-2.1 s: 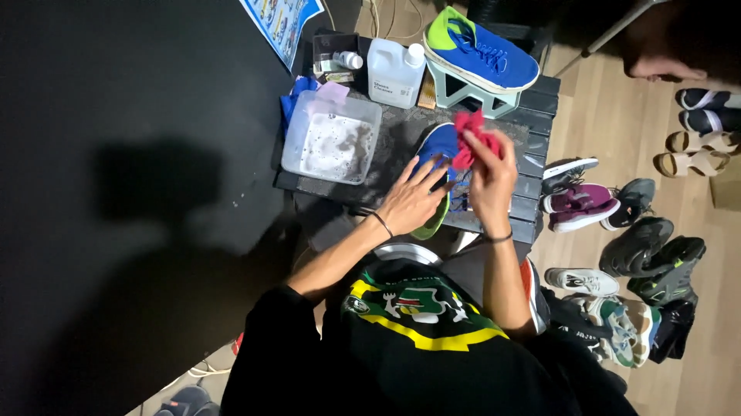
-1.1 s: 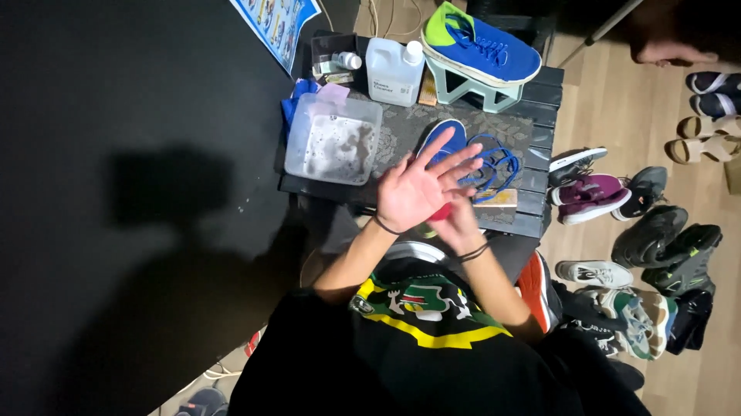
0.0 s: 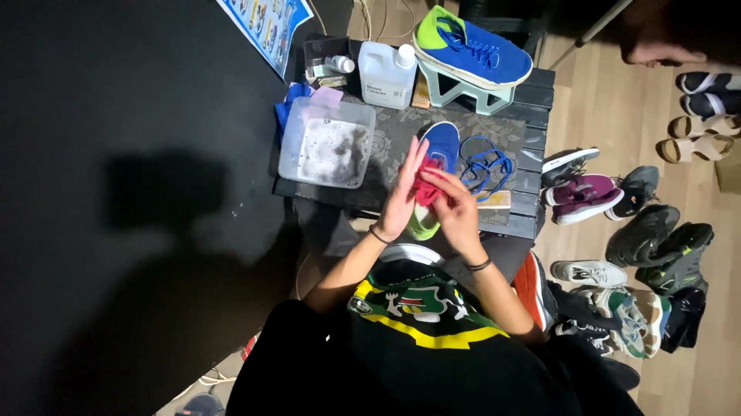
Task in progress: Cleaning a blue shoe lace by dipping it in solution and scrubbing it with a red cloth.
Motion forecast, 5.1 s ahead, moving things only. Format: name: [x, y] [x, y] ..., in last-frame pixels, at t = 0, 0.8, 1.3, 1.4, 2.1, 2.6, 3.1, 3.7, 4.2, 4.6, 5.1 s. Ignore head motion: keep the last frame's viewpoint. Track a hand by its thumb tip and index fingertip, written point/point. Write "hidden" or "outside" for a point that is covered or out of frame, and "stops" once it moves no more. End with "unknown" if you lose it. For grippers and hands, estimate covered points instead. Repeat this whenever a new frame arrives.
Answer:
red cloth: [427, 185] [400, 180] [433, 172] [446, 190] [448, 202] [436, 179] [421, 168] [428, 185] [417, 195] [421, 177] [443, 159]
left hand: [409, 168]/[418, 135] [424, 182]/[422, 163] [435, 180]/[435, 162] [450, 194]/[456, 168] [445, 200]/[454, 178] [427, 186]/[445, 172] [419, 169]/[433, 156] [422, 190]/[422, 142] [423, 184]/[406, 188] [436, 170]/[421, 163] [413, 147]/[420, 140]
right hand: [434, 193]/[423, 171] [436, 187]/[415, 173] [454, 175]/[443, 141] [467, 157]/[465, 125] [433, 171]/[436, 136] [410, 211]/[422, 197] [411, 220]/[403, 205] [450, 170]/[440, 165] [454, 167]/[439, 148] [431, 180]/[429, 172] [496, 147]/[496, 137]

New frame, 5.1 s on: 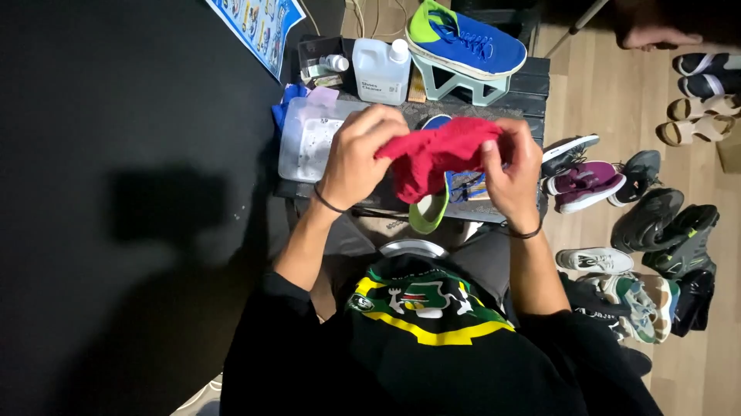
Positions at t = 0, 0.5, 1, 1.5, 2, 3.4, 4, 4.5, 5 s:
red cloth: [435, 153] [449, 155] [474, 114] [434, 160] [428, 170] [433, 175] [427, 173] [428, 166] [427, 166]
unlaced blue and green shoe: [430, 206] [430, 206] [430, 206] [430, 206] [433, 215] [445, 216] [435, 222] stops
left hand: [405, 141]/[411, 134] [436, 139]/[463, 121] [418, 79]/[425, 74] [410, 210]/[407, 192] [433, 137]/[431, 114] [432, 121]/[433, 112] [428, 156]/[434, 137] [426, 164]/[427, 150] [423, 164]/[426, 152]
right hand: [489, 138]/[489, 128] [451, 169]/[460, 121] [522, 92]/[520, 76] [456, 217]/[457, 196] [435, 135]/[446, 112] [445, 117]/[441, 110] [426, 161]/[434, 136] [428, 163]/[427, 141] [430, 159]/[427, 142]

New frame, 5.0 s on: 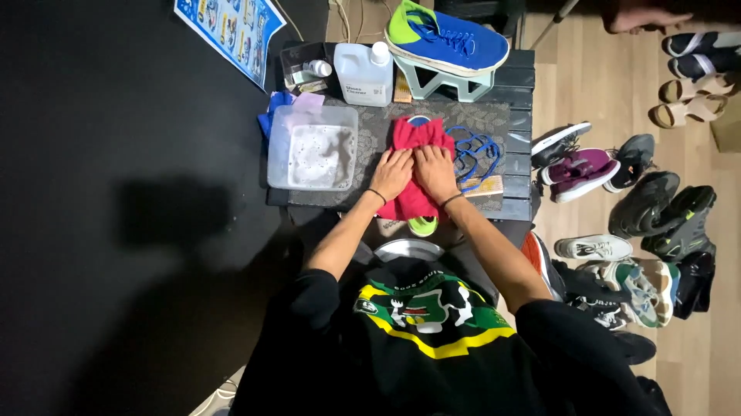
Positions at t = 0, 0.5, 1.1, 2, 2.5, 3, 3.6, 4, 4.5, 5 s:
red cloth: [416, 169] [419, 156] [418, 156] [418, 156] [418, 173] [449, 229] [601, 263] [574, 250] [572, 254] [563, 238]
loose blue shoelace: [476, 154] [476, 154] [476, 154] [476, 154] [476, 154] [476, 154] [476, 154] [483, 150] [483, 156] [496, 153]
unlaced blue and green shoe: [423, 225] [423, 225] [419, 223] [420, 110] [416, 122] [434, 138] stops
left hand: [411, 167]/[414, 154] [417, 198]/[414, 167] [415, 192]/[415, 163] [425, 212]/[425, 182] [425, 229]/[432, 211] [444, 221]/[456, 209] [454, 206]/[454, 191] [458, 199]/[463, 183] [450, 171]/[449, 166] [444, 160]/[449, 153]
right hand: [417, 162]/[414, 145] [416, 185]/[423, 161] [418, 202]/[425, 172] [412, 229]/[443, 190] [432, 229]/[434, 201] [478, 226]/[473, 206] [653, 268]/[647, 248] [643, 259]/[638, 241] [635, 261]/[627, 248] [610, 247]/[603, 231]

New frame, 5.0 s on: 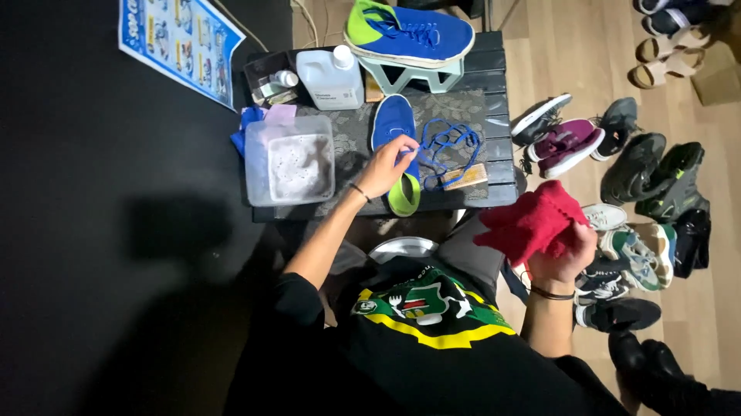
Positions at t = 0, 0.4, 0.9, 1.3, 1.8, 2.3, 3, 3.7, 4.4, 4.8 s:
red cloth: [535, 222] [469, 190] [517, 163] [426, 169] [401, 195] [393, 215] [393, 215] [402, 205] [393, 209] [388, 214]
loose blue shoelace: [448, 150] [437, 143] [425, 156] [457, 151] [435, 152] [428, 149] [426, 150] [432, 144] [425, 151] [425, 153]
left hand: [413, 158]/[417, 149] [387, 164]/[368, 166] [384, 183]/[374, 188] [412, 169]/[424, 158] [394, 178]/[397, 184] [362, 133]/[361, 133] [394, 159]/[410, 173] [390, 169]/[400, 179] [391, 162]/[402, 167] [342, 136]/[359, 141]
right hand: [581, 226]/[573, 211] [531, 201]/[523, 190] [579, 187]/[559, 138] [418, 182]/[422, 156] [404, 186]/[405, 192] [403, 184]/[403, 196] [393, 184]/[396, 189] [420, 170]/[416, 188] [394, 190]/[394, 196] [395, 200]/[392, 206]

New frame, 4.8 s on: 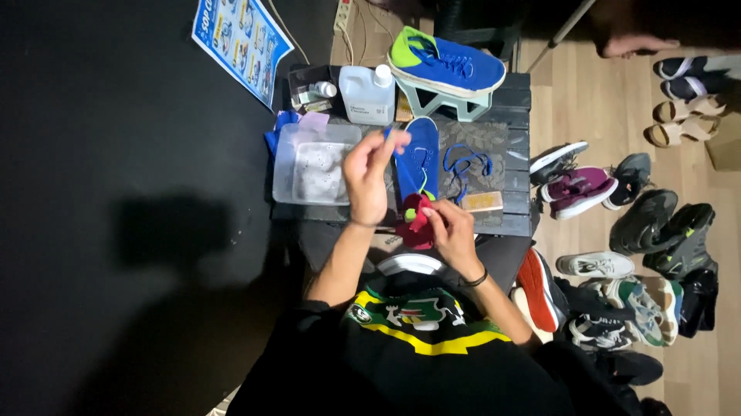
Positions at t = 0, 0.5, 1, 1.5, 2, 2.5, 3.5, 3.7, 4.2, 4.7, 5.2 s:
red cloth: [417, 222] [427, 213] [422, 220] [432, 215] [414, 231] [450, 233] [448, 230] [445, 236] [434, 224] [441, 216] [435, 223]
loose blue shoelace: [465, 165] [469, 159] [470, 161] [464, 161] [463, 167] [460, 170] [457, 175] [456, 175] [451, 183] [449, 176] [433, 180]
left hand: [391, 140]/[406, 146] [423, 180]/[440, 172] [395, 144]/[428, 148] [434, 176]/[450, 169] [360, 138]/[383, 165] [422, 159]/[398, 175] [455, 200]/[453, 215] [461, 201]/[473, 206] [423, 138]/[444, 148] [406, 158]/[438, 150] [437, 176]/[458, 179]
right hand: [426, 209]/[422, 215] [433, 197]/[428, 205] [433, 209]/[429, 215] [442, 196]/[435, 206] [422, 217]/[418, 222] [474, 220]/[468, 229] [453, 215]/[446, 224] [456, 214]/[450, 223] [447, 211]/[441, 216] [454, 198]/[447, 207] [440, 201]/[436, 211]

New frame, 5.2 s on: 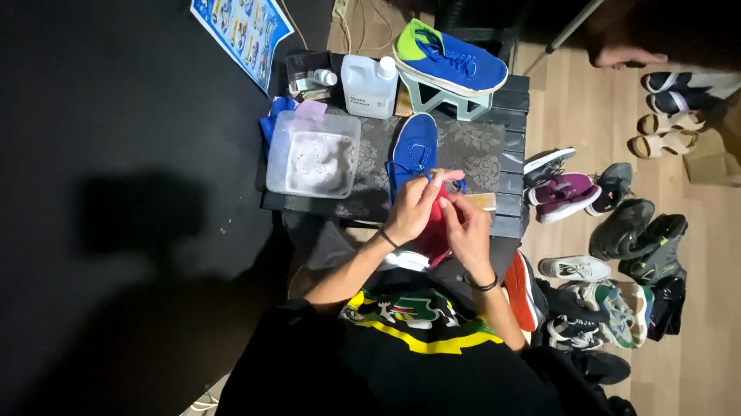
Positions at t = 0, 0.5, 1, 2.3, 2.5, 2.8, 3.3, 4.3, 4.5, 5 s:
red cloth: [435, 222] [427, 220] [432, 210] [436, 219] [430, 223] [423, 212] [435, 214] [453, 224] [473, 239] [549, 167]
loose blue shoelace: [438, 179] [446, 186] [391, 175] [396, 179] [393, 174] [406, 174] [406, 172] [378, 123] [430, 152] [441, 184]
left hand: [443, 175]/[463, 180] [415, 141]/[443, 138] [433, 160]/[460, 162] [426, 165]/[456, 175] [436, 180]/[445, 197] [388, 144]/[414, 166] [387, 137]/[406, 151] [265, 78]/[264, 80] [379, 103]/[373, 120] [474, 134]/[450, 171]
right hand: [442, 200]/[438, 211] [438, 207]/[433, 212] [439, 191]/[432, 198] [443, 197]/[438, 207] [436, 200]/[434, 208] [439, 203]/[435, 210] [453, 199]/[448, 204] [489, 237]/[489, 236] [505, 240]/[504, 237] [599, 143]/[600, 133]

